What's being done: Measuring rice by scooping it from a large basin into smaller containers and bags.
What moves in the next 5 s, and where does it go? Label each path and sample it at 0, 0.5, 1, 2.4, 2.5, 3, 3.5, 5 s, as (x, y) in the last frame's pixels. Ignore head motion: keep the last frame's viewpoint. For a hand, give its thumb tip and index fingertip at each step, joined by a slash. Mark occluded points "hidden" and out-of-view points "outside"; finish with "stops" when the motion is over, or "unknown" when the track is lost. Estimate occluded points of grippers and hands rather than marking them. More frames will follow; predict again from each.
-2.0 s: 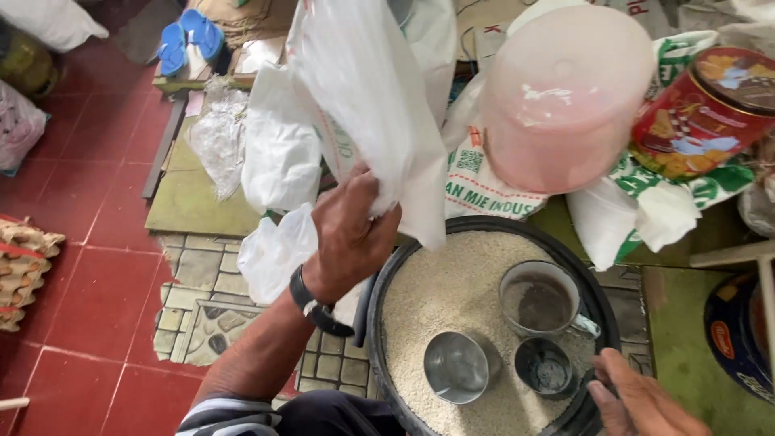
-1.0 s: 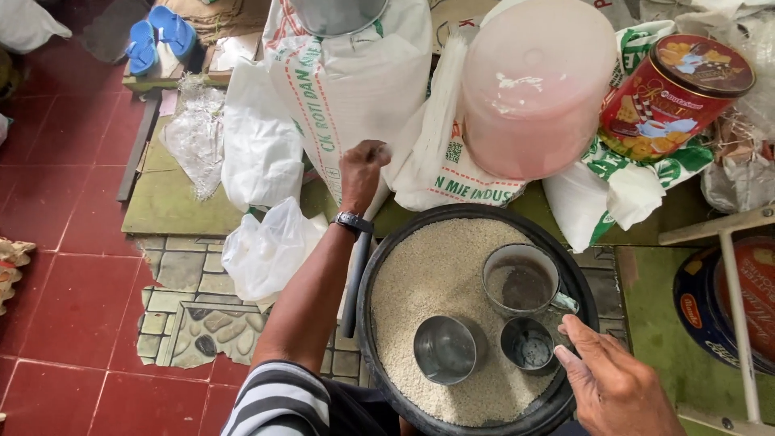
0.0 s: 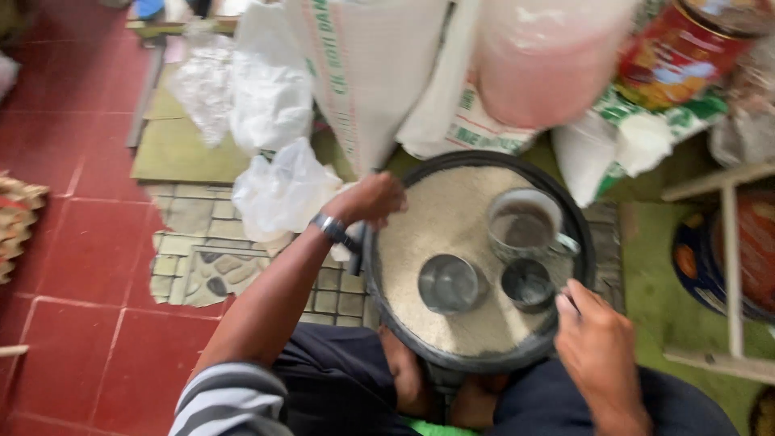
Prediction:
green-and-white enamel mug: (524, 224) (524, 224) (507, 214) (472, 211) (472, 212) (476, 214) (492, 199) (546, 196)
larger metal measuring cup: (451, 283) (435, 268) (413, 243) (411, 233) (411, 233) (411, 233) (431, 240) (432, 201)
left hand: (393, 200)/(391, 199) (414, 251)/(419, 253) (394, 245)/(394, 255) (434, 292)/(418, 281) (441, 291)/(439, 294) (463, 244)/(461, 238) (431, 239)/(412, 221) (414, 205)/(418, 202)
right hand: (564, 307)/(567, 288) (544, 240)/(563, 227) (533, 219)/(538, 222) (457, 245)/(467, 248) (455, 246)/(468, 247) (476, 244)/(478, 244) (510, 208)/(515, 222) (571, 211)/(577, 222)

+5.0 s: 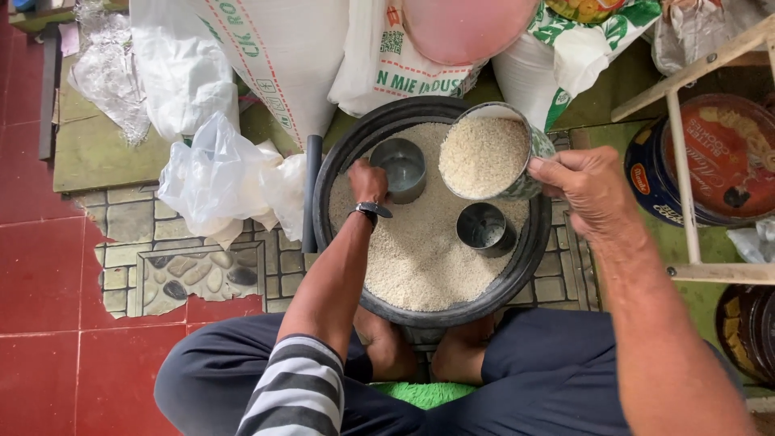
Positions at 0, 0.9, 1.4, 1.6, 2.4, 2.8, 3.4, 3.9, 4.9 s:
green-and-white enamel mug: (494, 155) (537, 189) (528, 194) (527, 197) (526, 187) (526, 185) (524, 184) (523, 182) (526, 174)
small dark metal measuring cup: (484, 229) (469, 232) (450, 232) (448, 233) stops
left hand: (377, 177)/(382, 173) (442, 234)/(447, 233) (437, 233)/(429, 228) (426, 237)/(428, 227) (348, 209)/(344, 182) (382, 222)/(374, 203) (399, 268)/(387, 274) (419, 282)/(416, 281) (355, 249)/(358, 243)
right hand: (531, 166)/(538, 177) (584, 206)/(582, 208) (558, 216)/(563, 219) (555, 217)/(560, 221) (558, 207)/(560, 204) (556, 206)/(559, 208) (553, 206)/(555, 205) (552, 204)/(555, 205) (556, 202)/(561, 197)

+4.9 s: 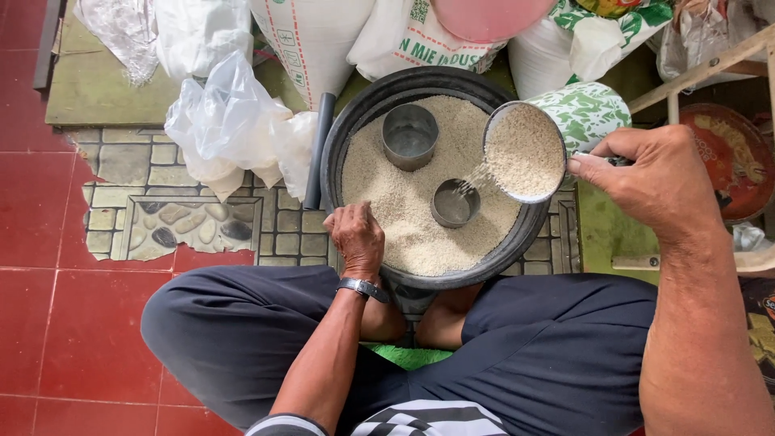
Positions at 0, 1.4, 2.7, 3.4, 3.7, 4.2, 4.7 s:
green-and-white enamel mug: (552, 138) (555, 134) (557, 132) (560, 131) (560, 129) (575, 121) (569, 121)
right hand: (579, 166)/(583, 162) (574, 164)/(580, 163) (572, 164)/(583, 160) (571, 161)/(582, 158) (570, 161)/(581, 156) (580, 155)/(591, 147) (574, 159)/(584, 154)

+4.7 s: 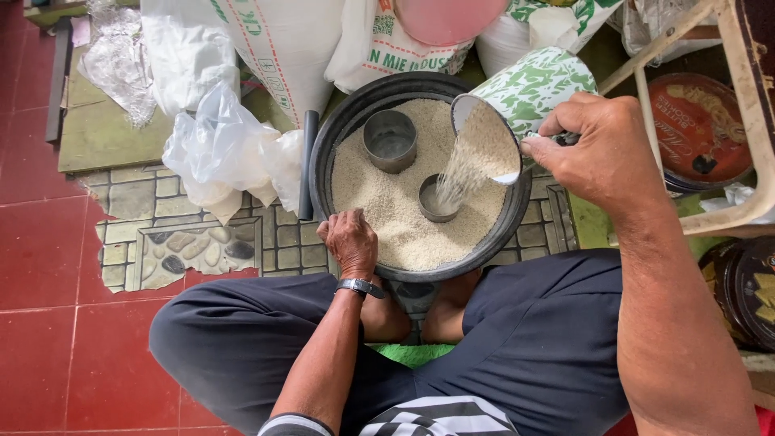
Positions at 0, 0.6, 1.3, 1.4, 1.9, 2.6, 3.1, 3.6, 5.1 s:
green-and-white enamel mug: (519, 111) (507, 114) (505, 113) (505, 111) (515, 101) (511, 103) (508, 100) (516, 96) (507, 91)
right hand: (530, 146)/(538, 141) (526, 150)/(531, 144) (516, 154)/(526, 144) (516, 152)/(526, 144) (527, 145)/(534, 140) (521, 150)/(529, 142) (518, 148)/(525, 142) (526, 141)/(535, 133) (517, 138)/(525, 130)

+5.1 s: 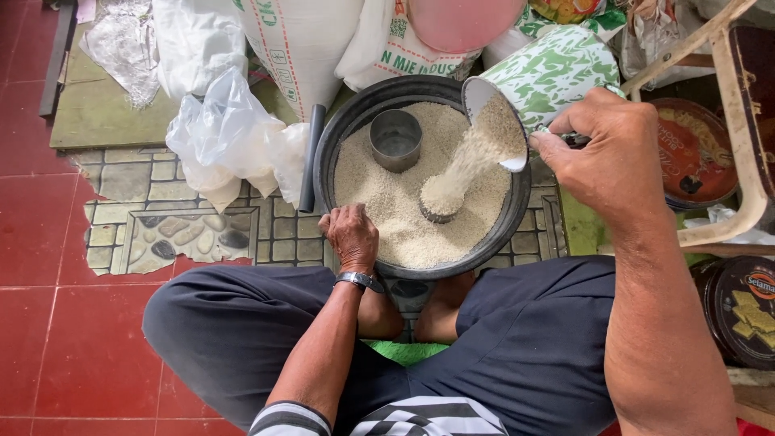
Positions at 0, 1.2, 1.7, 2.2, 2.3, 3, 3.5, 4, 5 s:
green-and-white enamel mug: (538, 92) (492, 134) (465, 135) stops
gray plastic pipe: (311, 157) (324, 153) (306, 158) (289, 126) (333, 129) (440, 209) (440, 214) (431, 203) (417, 186)
left hand: (361, 213)/(364, 208) (322, 203)/(314, 197) (309, 196)/(297, 197) (296, 181)/(284, 178) (317, 183)/(308, 177) (399, 234)/(395, 215) (399, 237)/(395, 220) (390, 223)/(387, 207) (376, 205)/(374, 186)
right hand: (539, 140)/(548, 132) (512, 133)/(526, 144) (493, 138)/(492, 141) (514, 129)/(520, 125) (517, 115)/(520, 108) (498, 202)/(497, 197) (495, 209)/(495, 200) (486, 198)/(488, 189) (472, 184)/(474, 176)

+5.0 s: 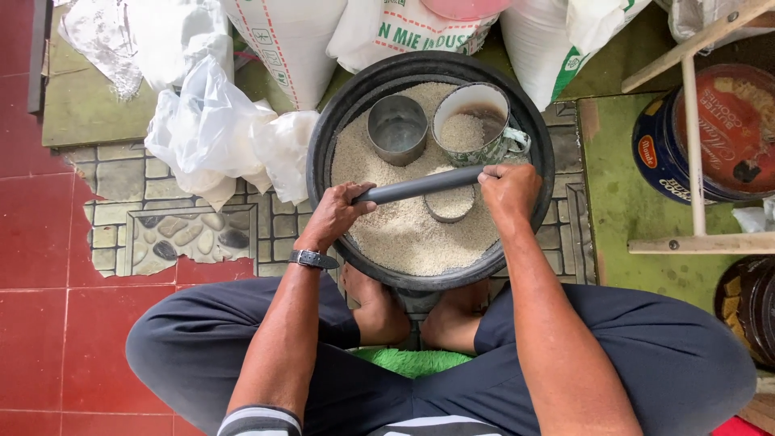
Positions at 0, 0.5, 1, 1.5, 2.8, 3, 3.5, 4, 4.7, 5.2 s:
small dark metal measuring cup: (449, 197) (449, 197) (449, 197) (449, 197) (431, 201) (421, 207) (414, 198) (430, 185) (480, 98) (469, 86)
gray plastic pipe: (421, 187) (430, 187) (287, 141) (305, 145) (310, 158) stops
left hand: (377, 209)/(375, 188) (382, 222)/(386, 190) (304, 184)/(286, 173) (311, 179)/(292, 170) (409, 180)/(417, 194) (402, 177)/(420, 186) (394, 173)/(406, 180) (398, 161)/(417, 164) (332, 201)/(319, 191) (331, 202)/(319, 194)
right hand: (482, 181)/(484, 172) (488, 172)/(484, 161) (499, 188)/(490, 177) (451, 216)/(487, 185) (420, 222)/(450, 171) (409, 230)/(439, 175) (426, 220)/(437, 202) (454, 194)/(454, 178) (510, 98)/(511, 81) (496, 85)/(507, 65)

